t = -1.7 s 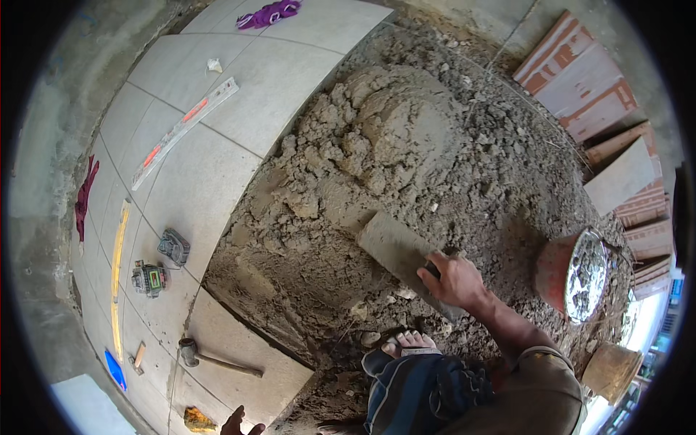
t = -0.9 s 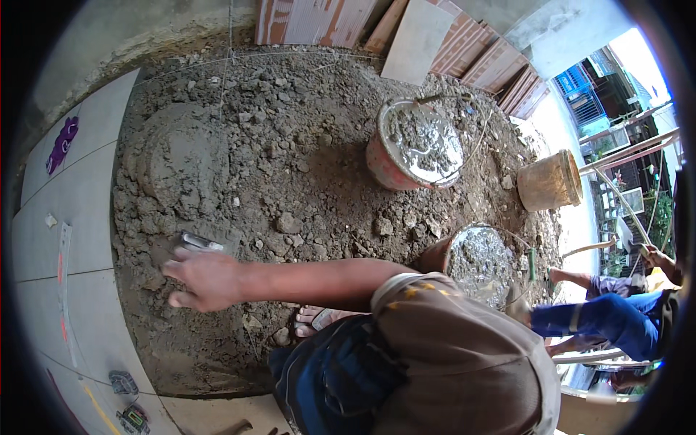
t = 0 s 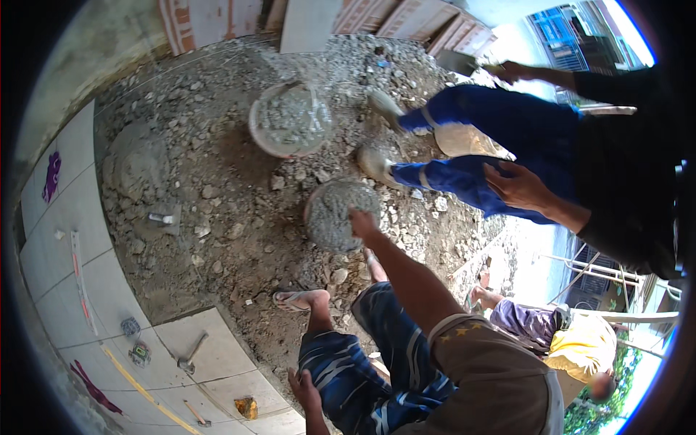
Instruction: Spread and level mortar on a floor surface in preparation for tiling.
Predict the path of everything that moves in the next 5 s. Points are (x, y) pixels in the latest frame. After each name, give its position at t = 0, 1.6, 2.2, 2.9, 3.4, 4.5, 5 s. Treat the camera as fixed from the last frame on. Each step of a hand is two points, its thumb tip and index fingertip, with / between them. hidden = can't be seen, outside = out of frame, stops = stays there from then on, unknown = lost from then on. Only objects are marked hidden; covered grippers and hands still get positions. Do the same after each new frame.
red bucket of mortar: (341, 215) (445, 238) hidden hidden (428, 193) hidden hidden
red bucket of mortar: (289, 121) (289, 121) (289, 121) (304, 118) (394, 147) (388, 144) hidden
left hand: (305, 371)/(291, 367) (373, 356)/(337, 366) (351, 398)/(349, 395) (330, 377)/(334, 371) (257, 336)/(257, 336) (328, 325)/(305, 318) (324, 321)/(329, 323)
right hand: (350, 205)/(348, 217) (450, 252)/(456, 244) (407, 256)/(419, 251) (343, 93)/(349, 107) (434, 134)/(440, 144) (414, 197)/(420, 191) (286, 183)/(301, 162)

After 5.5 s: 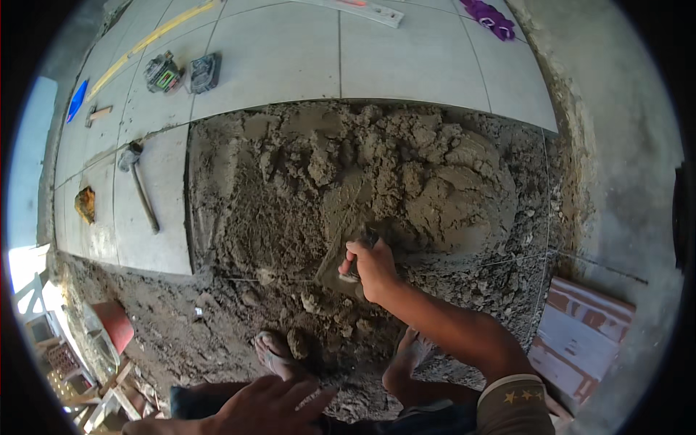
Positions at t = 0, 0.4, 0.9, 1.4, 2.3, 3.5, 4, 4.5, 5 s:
rectangular steel trowel: (350, 248) (414, 260) (504, 273) (507, 212) (502, 175) (514, 187) (468, 301) (460, 275) (522, 250)
left hand: (309, 432)/(319, 391) (310, 416)/(331, 376) (287, 395)/(290, 348) (313, 377)/(322, 327) (314, 372)/(322, 319) (281, 392)/(286, 339) (268, 394)/(268, 341) (260, 389)/(263, 344) (259, 349)/(257, 306)
right hand: (349, 240)/(351, 246) (444, 240)/(428, 264) (504, 292)/(517, 277) (506, 225)/(516, 217) (503, 187)/(506, 183) (517, 183)/(520, 187) (467, 308)/(476, 296) (465, 257)/(462, 247) (530, 262)/(526, 258)

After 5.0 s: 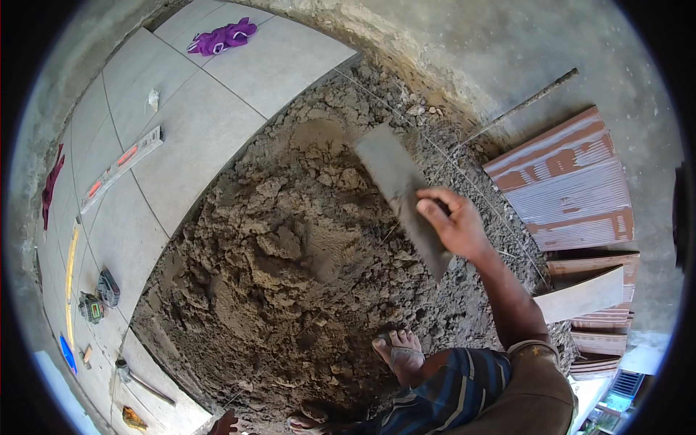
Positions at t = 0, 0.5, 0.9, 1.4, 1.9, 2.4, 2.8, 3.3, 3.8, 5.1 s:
rectangular steel trowel: (405, 200) (414, 235) (396, 146) (447, 167) (374, 167) (409, 160) (434, 131) (403, 210) (318, 232) (442, 142)
left hand: outside/(232, 410) (253, 432)/(234, 404) (255, 430)/(236, 401) outside/(230, 421) outside/(228, 413) outside/(227, 418) outside/(226, 415) outside/(221, 427) outside outside/(225, 428)
right hand: (426, 202)/(425, 197) (426, 242)/(429, 238) (404, 159)/(409, 155) (447, 161)/(451, 162) (383, 172)/(385, 166) (411, 146)/(416, 147) (431, 122)/(442, 125) (408, 217)/(412, 205) (310, 219)/(314, 208) (443, 135)/(454, 135)

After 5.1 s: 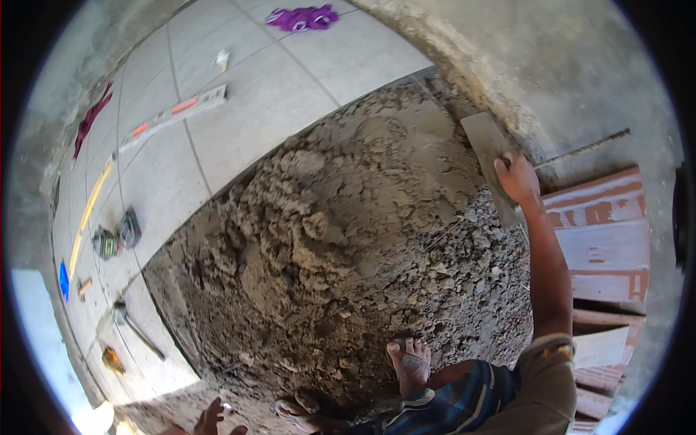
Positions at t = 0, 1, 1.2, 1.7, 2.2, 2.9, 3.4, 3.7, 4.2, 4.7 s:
rectangular steel trowel: (493, 167) (377, 254) (386, 256) (482, 113) (479, 134) (371, 171) (351, 164) (361, 245) (392, 251) (488, 104)
left hand: (241, 428)/(217, 398) outside/(223, 409) (254, 434)/(228, 400) (249, 425)/(225, 393) (240, 434)/(218, 411) outside/(229, 425) outside outside outside (242, 431)/(223, 407)
right hand: (495, 161)/(504, 163) (365, 249)/(376, 231) (373, 251)/(381, 235) (476, 121)/(482, 103) (480, 124)/(489, 130) (379, 173)/(395, 163) (352, 164)/(365, 152) (337, 243)/(350, 230) (374, 228)/(384, 227) (478, 120)/(488, 112)

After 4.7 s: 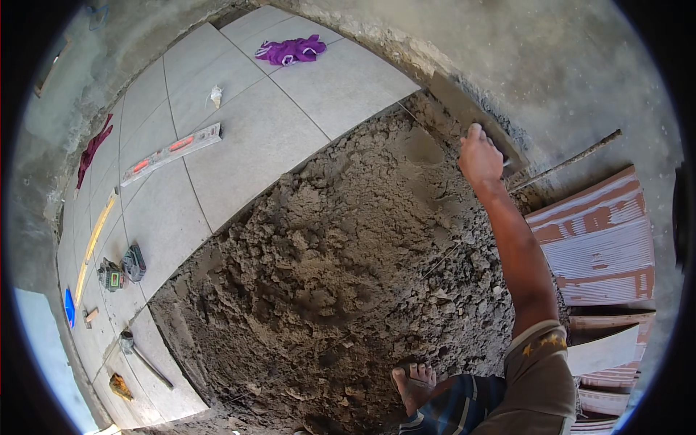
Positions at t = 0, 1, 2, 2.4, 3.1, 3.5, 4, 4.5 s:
rectangular steel trowel: (474, 122) (456, 137) (406, 173) (338, 253) (282, 321) (413, 333) (297, 321) (257, 390)
left hand: outside (239, 424)/(227, 398) outside outside outside outside/(261, 427) (276, 396)/(253, 379) (297, 406)/(273, 389)
right hand: (465, 141)/(475, 130) (458, 129)/(470, 135) (394, 168)/(403, 171) (335, 244)/(332, 234) (273, 316)/(280, 305) (426, 340)/(424, 323) (276, 322)/(279, 300) (244, 383)/(255, 380)

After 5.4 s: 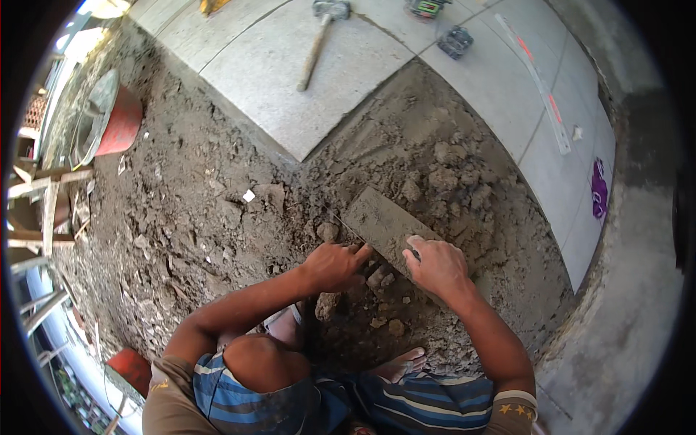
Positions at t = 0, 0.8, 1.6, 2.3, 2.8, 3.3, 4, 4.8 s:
rectangular steel trowel: (400, 237) (492, 221) (431, 293) (439, 230) (440, 193) (436, 218) (430, 158) (433, 139)
left hand: (361, 281)/(363, 251) (361, 276)/(373, 239) (383, 304)/(383, 276) (389, 296)/(394, 265) (378, 314)/(393, 285) (364, 313)/(371, 290) (362, 327)/(368, 308) (372, 325)/(378, 307)
right hand: (409, 253)/(414, 244) (486, 214)/(492, 210) (450, 286)/(438, 290) (444, 244)/(448, 235) (447, 188)/(445, 194) (439, 238)/(444, 225) (427, 168)/(438, 162) (430, 145)/(439, 150)

